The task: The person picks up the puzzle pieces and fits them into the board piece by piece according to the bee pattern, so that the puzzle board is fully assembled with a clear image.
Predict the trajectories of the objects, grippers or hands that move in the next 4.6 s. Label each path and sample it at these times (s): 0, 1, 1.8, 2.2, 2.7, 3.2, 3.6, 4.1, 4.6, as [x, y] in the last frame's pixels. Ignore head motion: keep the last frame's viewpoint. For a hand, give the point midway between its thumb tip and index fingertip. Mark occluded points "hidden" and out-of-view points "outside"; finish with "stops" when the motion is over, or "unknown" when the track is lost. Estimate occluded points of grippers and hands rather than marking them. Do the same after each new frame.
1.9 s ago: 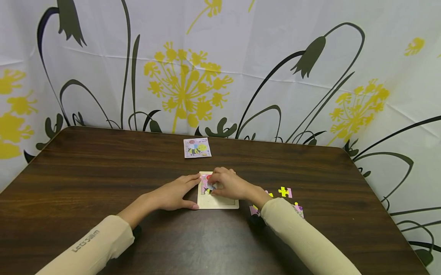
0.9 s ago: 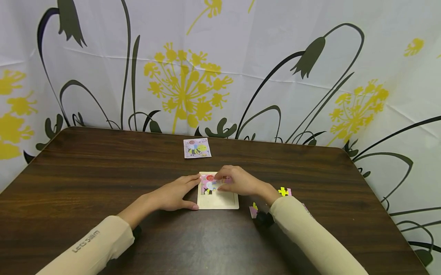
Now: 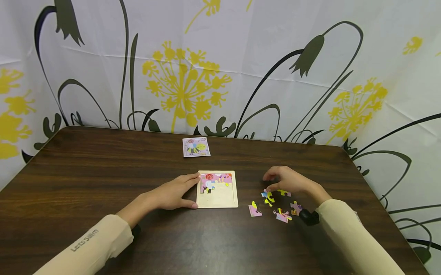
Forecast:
blue, yellow and black puzzle piece: [268, 197] [268, 197] [267, 196] [266, 194] [265, 192] [258, 186] [245, 183] [227, 185] [218, 186]
right hand: [255, 185] [261, 196] [260, 196] [260, 195] [259, 192] [251, 187] [239, 184] [222, 185] [214, 187]

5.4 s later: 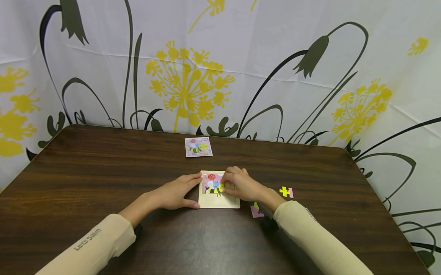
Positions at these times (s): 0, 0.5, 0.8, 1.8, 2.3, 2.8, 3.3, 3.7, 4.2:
right hand: [214, 189] [213, 188] [212, 189] [213, 186] [228, 181] [255, 180] [278, 188] [279, 192] [279, 192]

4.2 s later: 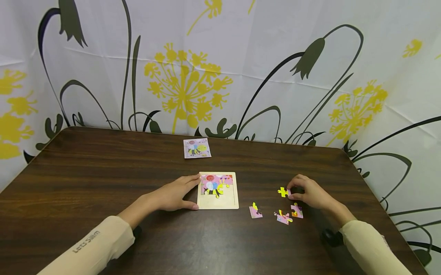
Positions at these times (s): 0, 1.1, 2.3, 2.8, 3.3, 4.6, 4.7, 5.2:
yellow and pink bee face puzzle piece: [285, 192] [285, 191] [265, 184] [246, 184] [233, 187] [227, 189] stops
right hand: [278, 193] [278, 192] [259, 185] [241, 185] [228, 187] [221, 190] stops

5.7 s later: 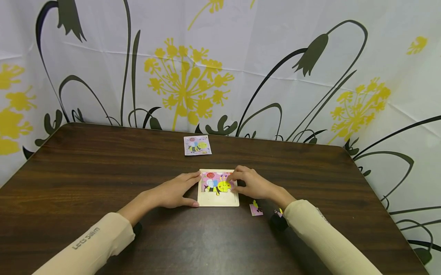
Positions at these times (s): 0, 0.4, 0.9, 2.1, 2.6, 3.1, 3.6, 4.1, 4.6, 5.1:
right hand: [221, 186] [220, 186] [221, 187] [251, 205] [250, 210] [250, 210] [250, 209] [251, 209] [247, 205] [247, 205]

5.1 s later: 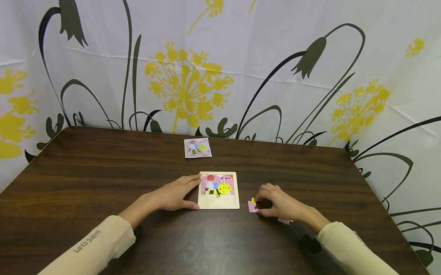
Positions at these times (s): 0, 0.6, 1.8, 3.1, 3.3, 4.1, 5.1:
pink corner puzzle piece with bee tail: [254, 205] [254, 205] [250, 198] [211, 197] stops
right hand: [247, 206] [247, 206] [243, 199] [205, 196] stops

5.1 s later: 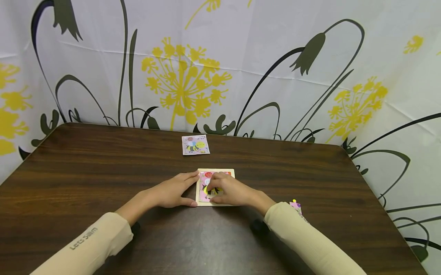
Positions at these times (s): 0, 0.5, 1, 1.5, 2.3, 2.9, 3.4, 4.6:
right hand: [201, 195] [200, 195] [198, 194] [198, 194] [198, 194] [206, 189] [232, 188] [275, 212]

